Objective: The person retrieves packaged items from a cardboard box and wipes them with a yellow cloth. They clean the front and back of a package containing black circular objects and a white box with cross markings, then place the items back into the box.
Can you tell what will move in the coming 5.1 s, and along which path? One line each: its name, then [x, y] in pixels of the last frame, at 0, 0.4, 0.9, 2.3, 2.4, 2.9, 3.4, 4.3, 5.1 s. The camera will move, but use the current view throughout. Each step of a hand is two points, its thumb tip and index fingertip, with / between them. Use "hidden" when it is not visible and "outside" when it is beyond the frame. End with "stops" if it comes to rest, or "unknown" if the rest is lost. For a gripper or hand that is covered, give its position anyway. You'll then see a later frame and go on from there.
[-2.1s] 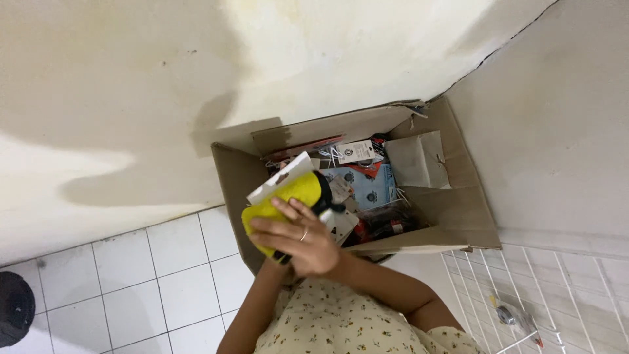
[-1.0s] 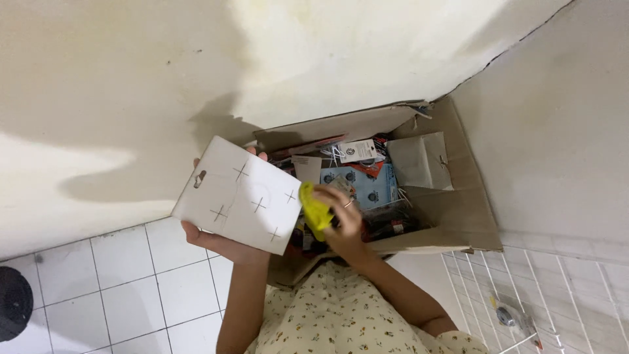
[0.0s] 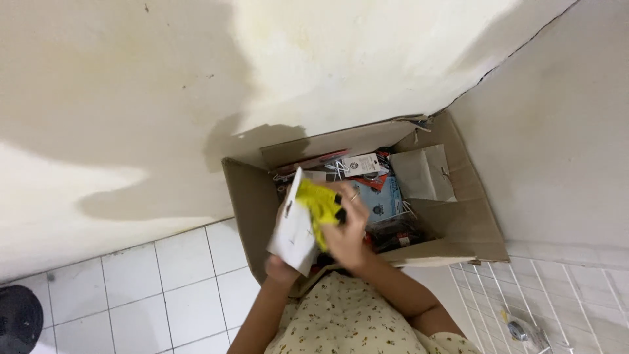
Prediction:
carded pack of black rings: [296, 226] [299, 207] [293, 228] [298, 204] [296, 225] [308, 223] [295, 214] [310, 216] [275, 211]
yellow and black cloth: [319, 205] [297, 242] [314, 185] [288, 229] [305, 189] [296, 227] [314, 201] [289, 204] [306, 207]
left hand: [279, 255]/[294, 196] [279, 244]/[295, 203] [262, 242]/[291, 208] [272, 215]/[293, 193] [268, 213]/[289, 191] [265, 212]/[289, 194] [285, 224]/[308, 186] [269, 231]/[290, 214] [245, 233]/[259, 164]
right hand: [318, 203]/[314, 187] [294, 229]/[302, 207] [302, 210]/[305, 180] [288, 247]/[280, 213] [301, 209]/[295, 180] [299, 231]/[292, 214] [298, 234]/[312, 197] [300, 227]/[280, 210] [301, 240]/[292, 217]

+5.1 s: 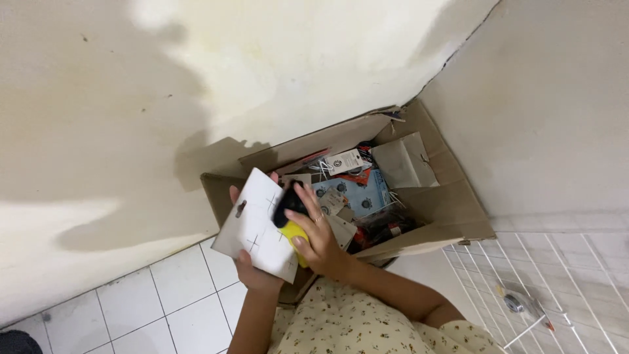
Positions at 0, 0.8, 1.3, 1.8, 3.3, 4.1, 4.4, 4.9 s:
carded pack of black rings: [259, 226] [250, 222] [281, 244] [259, 207] [268, 226] [268, 228] [254, 227] [257, 221]
yellow and black cloth: [292, 218] [282, 239] [288, 205] [316, 231] [283, 272] [313, 215] [305, 232] [305, 232]
left hand: [229, 252]/[240, 181] [208, 240]/[245, 183] [269, 243]/[282, 212] [235, 204]/[239, 190] [227, 229]/[273, 196] [236, 221]/[268, 191] [208, 230]/[251, 181] [215, 229]/[250, 180]
right hand: [290, 251]/[279, 230] [280, 269]/[276, 249] [294, 222]/[286, 195] [317, 234]/[321, 219] [275, 261]/[272, 251] [305, 221]/[294, 213] [298, 233]/[293, 217] [304, 237]/[293, 220]

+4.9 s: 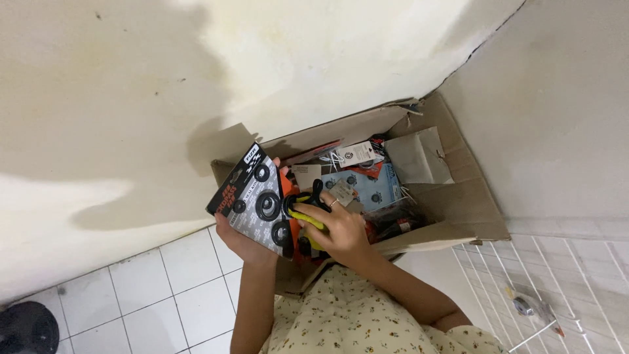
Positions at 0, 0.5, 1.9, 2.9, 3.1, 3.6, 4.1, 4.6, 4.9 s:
carded pack of black rings: [260, 204] [255, 210] [259, 212] [279, 222] [282, 221] [297, 225] [295, 228] [280, 206] [279, 222]
yellow and black cloth: [310, 216] [324, 240] [305, 241] [319, 236] [292, 222] [290, 190] [286, 189] [278, 212] [286, 219]
left hand: [217, 211]/[254, 161] [213, 208]/[255, 163] [214, 231]/[246, 170] [235, 216]/[261, 189] [241, 213]/[276, 175] [262, 216]/[290, 186] [249, 211]/[279, 206] [242, 206]/[269, 166] [228, 211]/[267, 167]
right hand: [308, 222]/[298, 204] [313, 230]/[301, 215] [309, 257]/[288, 238] [302, 223]/[287, 207] [293, 236]/[274, 221] [280, 198]/[272, 182] [273, 207]/[267, 191] [276, 231]/[263, 214] [285, 231]/[269, 220]

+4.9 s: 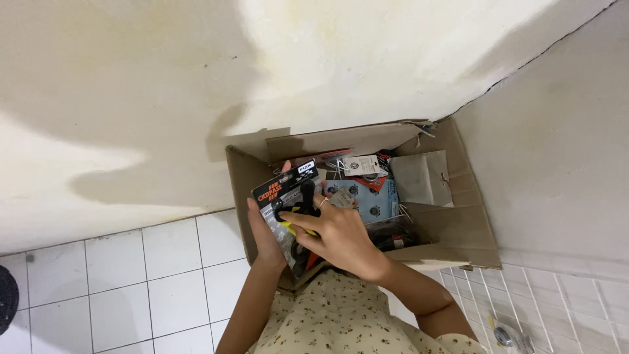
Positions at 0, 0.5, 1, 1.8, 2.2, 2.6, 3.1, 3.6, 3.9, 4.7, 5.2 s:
carded pack of black rings: [292, 214] [277, 208] [277, 205] [269, 201] [277, 202] [268, 200] [274, 204] [261, 203] [273, 206] [273, 212] [278, 214]
yellow and black cloth: [298, 213] [312, 220] [303, 230] [307, 250] [308, 237] [303, 234] [318, 215] [320, 242] [309, 232] [315, 235] [296, 223]
left hand: [246, 195]/[287, 160] [238, 192]/[267, 156] [237, 197]/[262, 157] [222, 192]/[246, 152] [233, 192]/[261, 154] [224, 198]/[249, 155] [228, 197]/[257, 156] [214, 198]/[241, 154] [232, 200]/[260, 158] [236, 205]/[268, 161] [253, 194]/[280, 167]
right hand: [295, 225]/[281, 211] [307, 229]/[299, 211] [301, 243]/[296, 226] [307, 260]/[295, 247] [309, 247]/[294, 235] [300, 248]/[287, 231] [316, 228]/[308, 210] [319, 221]/[309, 206] [304, 228]/[293, 208] [313, 222]/[300, 204] [299, 238]/[288, 216]

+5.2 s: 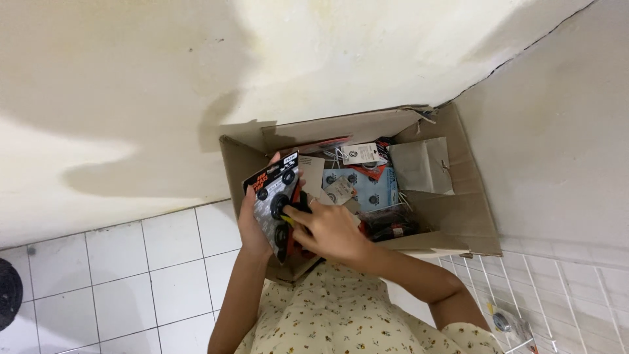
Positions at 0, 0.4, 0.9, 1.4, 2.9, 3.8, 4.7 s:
carded pack of black rings: [276, 204] [272, 200] [278, 203] [278, 214] [284, 216] [271, 200] [258, 190]
yellow and black cloth: [295, 212] [303, 246] [308, 209] [331, 222] [286, 186] [310, 183] [293, 238]
left hand: [250, 183]/[277, 155] [238, 193]/[268, 155] [246, 189]/[273, 154] [237, 190]/[275, 163] [249, 205]/[277, 182] [239, 196]/[264, 155] [249, 198]/[251, 150]
right hand: [298, 228]/[286, 205] [292, 231]/[281, 207] [303, 207]/[296, 175] [318, 196]/[304, 179] [289, 210]/[282, 190] [310, 193]/[311, 181] [285, 249]/[289, 240]

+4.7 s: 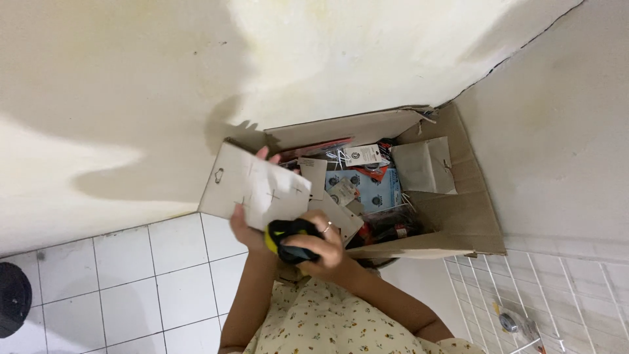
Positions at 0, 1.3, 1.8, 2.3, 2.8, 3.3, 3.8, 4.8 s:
carded pack of black rings: [258, 192] [295, 225] [289, 216] [274, 206] [263, 199] [284, 201] [306, 192] [271, 193]
yellow and black cloth: [293, 240] [309, 182] [311, 167] [310, 175] [325, 191] [305, 204] [268, 216] [305, 187]
left hand: [248, 200]/[251, 153] [291, 192]/[279, 195] [251, 215]/[275, 202] [259, 223]/[272, 179] [216, 200]/[257, 153] [250, 210]/[284, 171] [298, 174]/[285, 177] [220, 202]/[265, 147]
right hand: [286, 251]/[288, 241] [284, 203]/[287, 200] [300, 176]/[296, 160] [305, 184]/[300, 168] [307, 206]/[310, 188] [303, 205]/[297, 188] [267, 214]/[264, 195] [293, 213]/[298, 205]

